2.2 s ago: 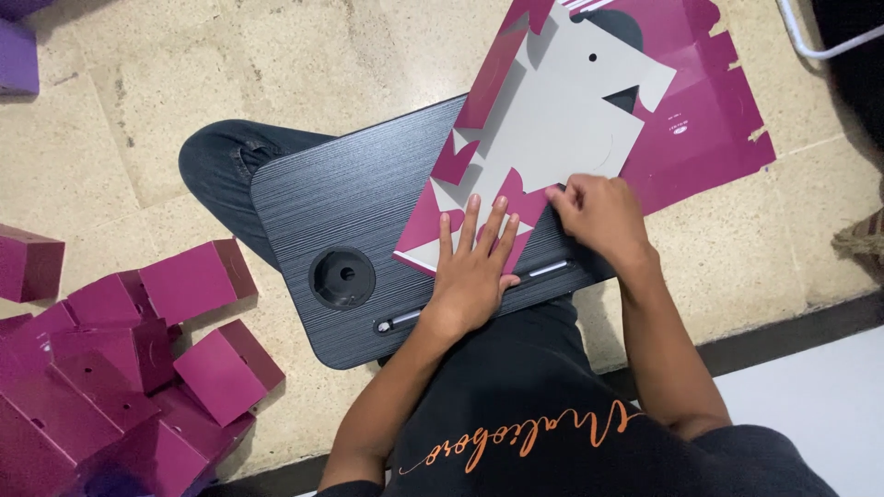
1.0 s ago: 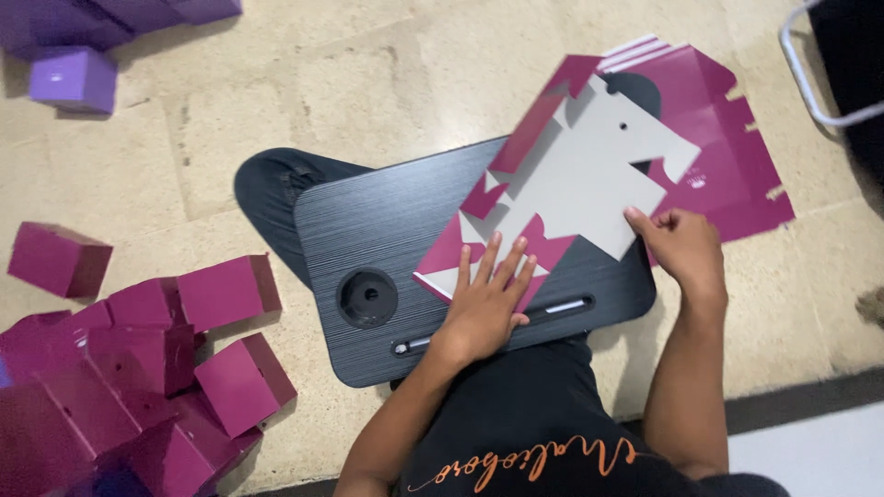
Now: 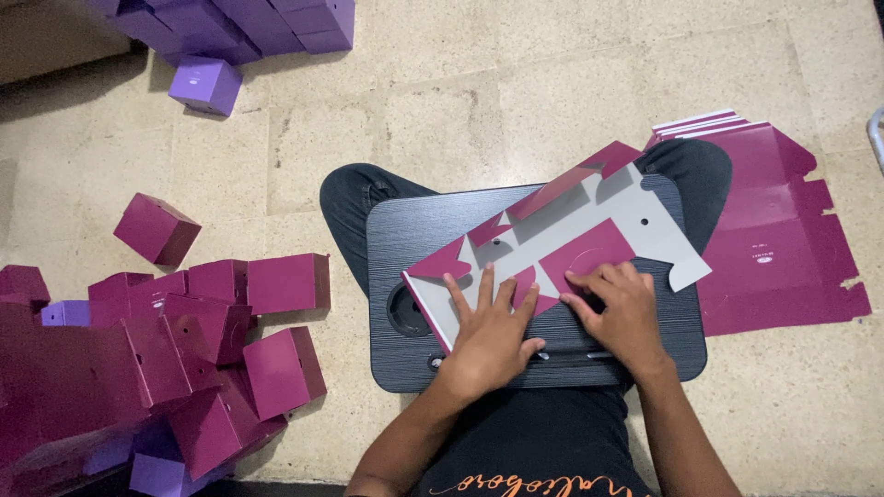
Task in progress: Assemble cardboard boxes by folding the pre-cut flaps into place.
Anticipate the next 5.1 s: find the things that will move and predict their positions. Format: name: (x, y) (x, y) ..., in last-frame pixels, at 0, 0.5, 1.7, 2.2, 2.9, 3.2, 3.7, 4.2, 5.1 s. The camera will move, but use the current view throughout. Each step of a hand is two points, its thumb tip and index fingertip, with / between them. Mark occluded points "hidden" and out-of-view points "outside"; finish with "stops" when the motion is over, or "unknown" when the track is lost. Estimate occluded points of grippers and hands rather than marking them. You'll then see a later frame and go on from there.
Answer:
magenta and white die-cut cardboard box blank: (552, 246) (551, 246) (569, 228) (562, 220) (558, 211) (555, 212) stops
left hand: (541, 345)/(532, 290) (581, 350)/(564, 286) (554, 333)/(578, 298) (546, 327)/(557, 286) (561, 330)/(564, 273) (552, 323)/(543, 263) (552, 327)/(546, 270) (554, 320)/(547, 266) (545, 312)/(554, 271)
right hand: (563, 296)/(567, 284) (567, 286)/(576, 288) (618, 233)/(626, 224) (584, 248)/(623, 201) (590, 224)/(616, 189) (589, 223)/(613, 188) (589, 218)/(610, 184) (581, 234)/(606, 195) (573, 224)/(608, 177)

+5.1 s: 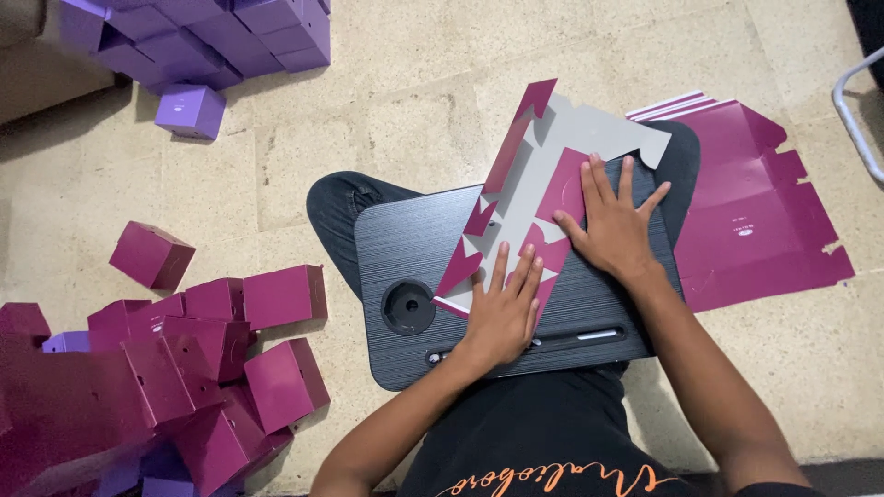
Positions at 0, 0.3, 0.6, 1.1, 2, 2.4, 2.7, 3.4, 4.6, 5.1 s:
left hand: (537, 301)/(542, 261) (540, 299)/(543, 260) (549, 307)/(541, 262) (550, 312)/(542, 261) (552, 314)/(544, 265) (548, 312)/(544, 268) (553, 314)/(543, 263) (540, 304)/(541, 264) stops
right hand: (555, 213)/(585, 165) (554, 230)/(582, 185) (544, 275)/(561, 229) (549, 230)/(568, 185) (548, 266)/(561, 224) (560, 246)/(567, 206) (574, 190)/(586, 153) (557, 254)/(570, 216) (555, 245)/(567, 206) (552, 242)/(562, 206)

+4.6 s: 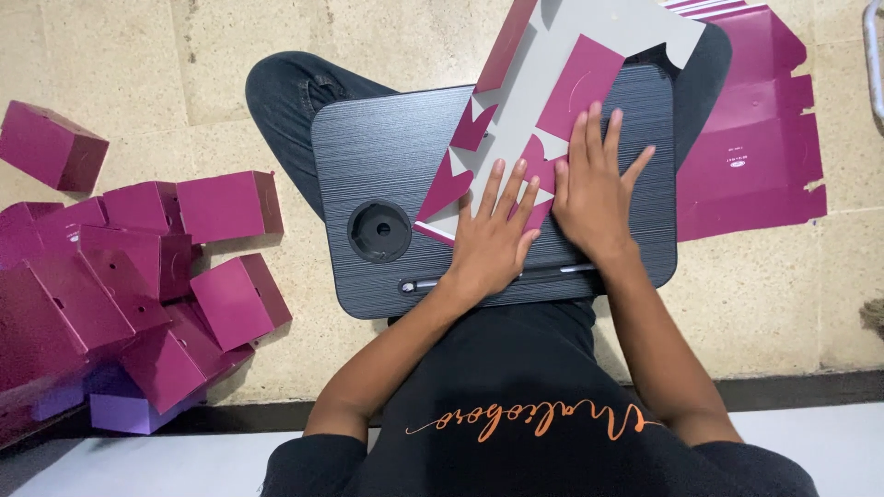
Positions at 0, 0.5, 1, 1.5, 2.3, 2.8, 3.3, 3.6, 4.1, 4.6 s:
magenta and white die-cut cardboard box blank: (536, 97) (533, 95) (533, 104) (554, 120) (482, 161) (465, 175) (469, 174) stops
left hand: (539, 229)/(537, 177) (536, 231)/(537, 182) (539, 233)/(538, 182) (521, 253)/(536, 204) (544, 266)/(554, 200) (550, 277)/(561, 207) (577, 251)/(569, 195) (577, 246)/(580, 191) (575, 234)/(577, 188) (572, 237)/(580, 191)
right hand: (561, 160)/(581, 112) (557, 156)/(574, 112) (584, 81)/(610, 32) (562, 169)/(609, 123) (578, 257)/(595, 167) (636, 211)/(641, 158) (611, 170)/(641, 133) (611, 161)/(642, 130) (585, 180)/(639, 128) (613, 162)/(642, 128)

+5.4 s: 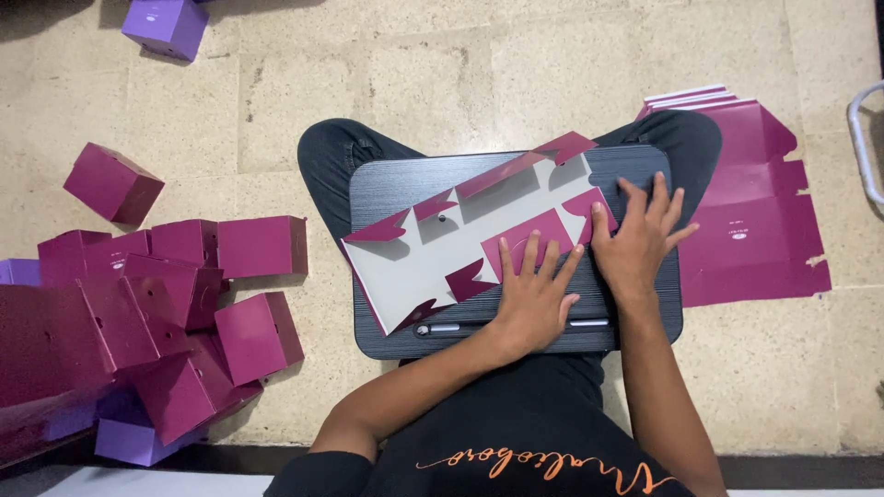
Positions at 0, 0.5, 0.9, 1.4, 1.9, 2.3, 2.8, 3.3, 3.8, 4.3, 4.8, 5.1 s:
magenta and white die-cut cardboard box blank: (479, 229) (502, 183) (509, 167) (549, 164) (556, 181) (549, 180) (556, 177) (556, 170) (555, 174) (557, 171) (547, 168) (542, 165)
left hand: (576, 297)/(579, 248) (574, 294)/(570, 252) (570, 290)/(561, 239) (536, 263)/(532, 221) (512, 267)/(516, 225) (514, 268)/(513, 251) (515, 277)/(507, 234) (497, 206)/(485, 202) (504, 179)/(519, 167) (545, 227)/(532, 175) (532, 215)/(524, 165) (540, 221)/(517, 160)
right hand: (595, 207)/(623, 186) (583, 259)/(660, 178) (567, 272)/(602, 217) (571, 276)/(591, 234) (602, 265)/(604, 257) (600, 260)/(602, 248) (597, 268)/(599, 230) (554, 280)/(559, 248) (514, 276)/(522, 259) (494, 270)/(528, 234) (512, 256)/(538, 210) (514, 253)/(550, 194)

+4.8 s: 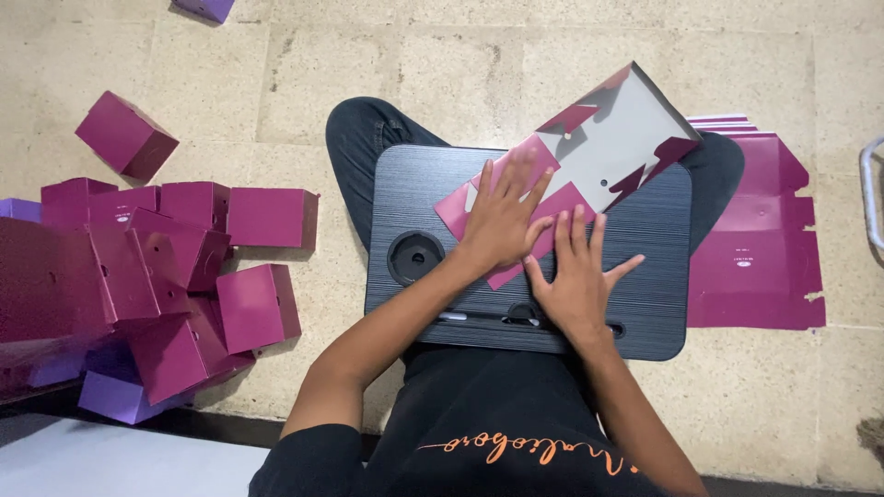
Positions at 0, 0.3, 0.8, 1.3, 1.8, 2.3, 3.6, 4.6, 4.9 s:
magenta and white die-cut cardboard box blank: (576, 175) (571, 172) (576, 170) (581, 173) (586, 180) (587, 182) (590, 190) (571, 205) (567, 216)
left hand: (554, 221)/(553, 169) (562, 228)/(547, 164) (564, 225)/(550, 165) (562, 229)/(556, 168) (564, 236)/(564, 177) (563, 239)/(563, 178) (562, 247)/(566, 185) (533, 262)/(549, 202) (529, 269)/(544, 211)
right hand: (530, 259)/(561, 216) (532, 256)/(575, 202) (568, 226)/(571, 202) (564, 231)/(567, 202) (563, 242)/(608, 207) (567, 237)/(633, 191) (568, 250)/(638, 183) (601, 238)/(653, 204) (614, 241)/(663, 213)

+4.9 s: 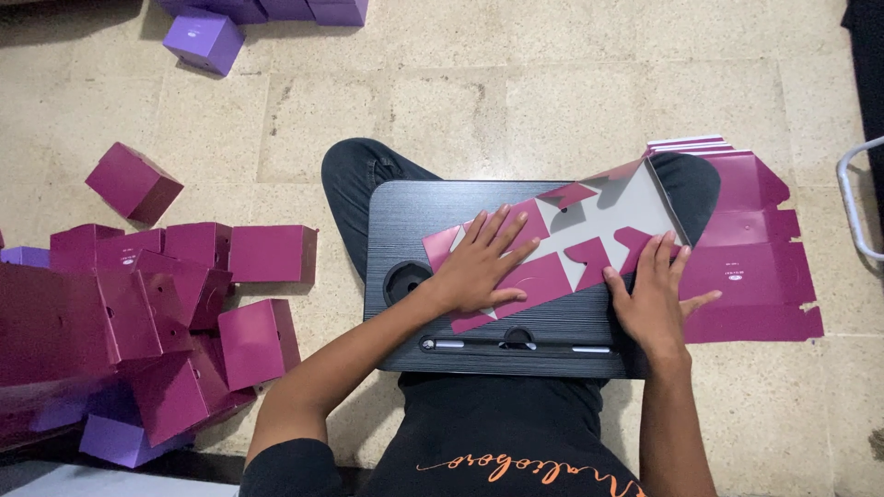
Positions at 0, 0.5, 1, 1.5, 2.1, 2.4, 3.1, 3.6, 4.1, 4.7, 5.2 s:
magenta and white die-cut cardboard box blank: (561, 244) (556, 245) (539, 245) (519, 238) (509, 233) (506, 229) (504, 227) (501, 230) stops
left hand: (527, 298)/(539, 240) (529, 297)/(538, 239) (493, 287)/(529, 235) (508, 240)/(521, 213) (500, 251)/(528, 221) (496, 247)/(530, 213) (510, 256)/(522, 231) (524, 277)/(494, 286) (522, 285)/(525, 269) (529, 329)/(540, 324) (519, 327)/(537, 318)
right hand: (609, 267)/(654, 237) (620, 255)/(690, 215) (615, 279)/(652, 251) (622, 302)/(625, 284) (589, 319)/(633, 244) (575, 329)/(631, 243) (572, 325)/(630, 241) (576, 323)/(613, 248) (578, 325)/(617, 228) (582, 323)/(621, 231) (583, 313)/(625, 229)

